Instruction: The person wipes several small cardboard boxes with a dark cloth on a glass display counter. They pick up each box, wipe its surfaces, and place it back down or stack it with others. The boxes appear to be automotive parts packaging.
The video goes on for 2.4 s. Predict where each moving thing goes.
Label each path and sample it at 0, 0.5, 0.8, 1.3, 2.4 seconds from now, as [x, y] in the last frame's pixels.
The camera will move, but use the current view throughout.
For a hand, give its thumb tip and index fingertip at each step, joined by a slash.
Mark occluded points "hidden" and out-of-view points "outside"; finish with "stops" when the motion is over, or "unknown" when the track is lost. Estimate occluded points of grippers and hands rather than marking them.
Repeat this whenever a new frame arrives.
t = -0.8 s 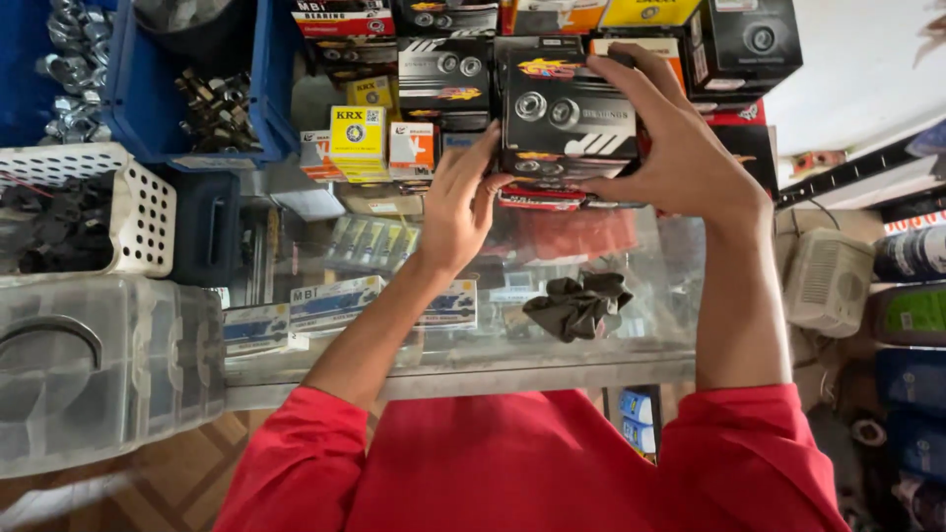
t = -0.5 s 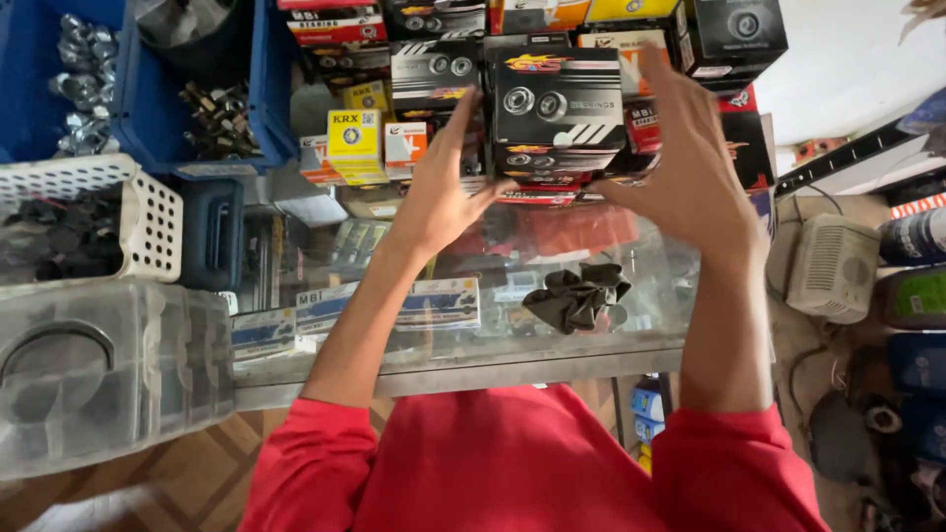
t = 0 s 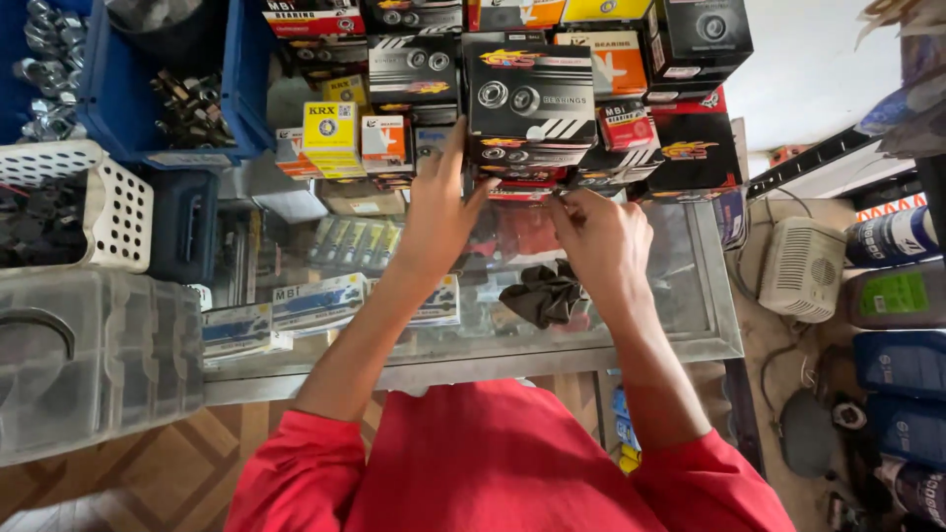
left hand: [498, 185]/[458, 117] [490, 184]/[460, 123] [495, 185]/[464, 127] [468, 215]/[462, 193] [498, 237]/[489, 230]
right hand: [549, 199]/[558, 204] [551, 183]/[562, 200] [558, 182]/[566, 200] [550, 208]/[558, 210] [650, 200]/[655, 205]

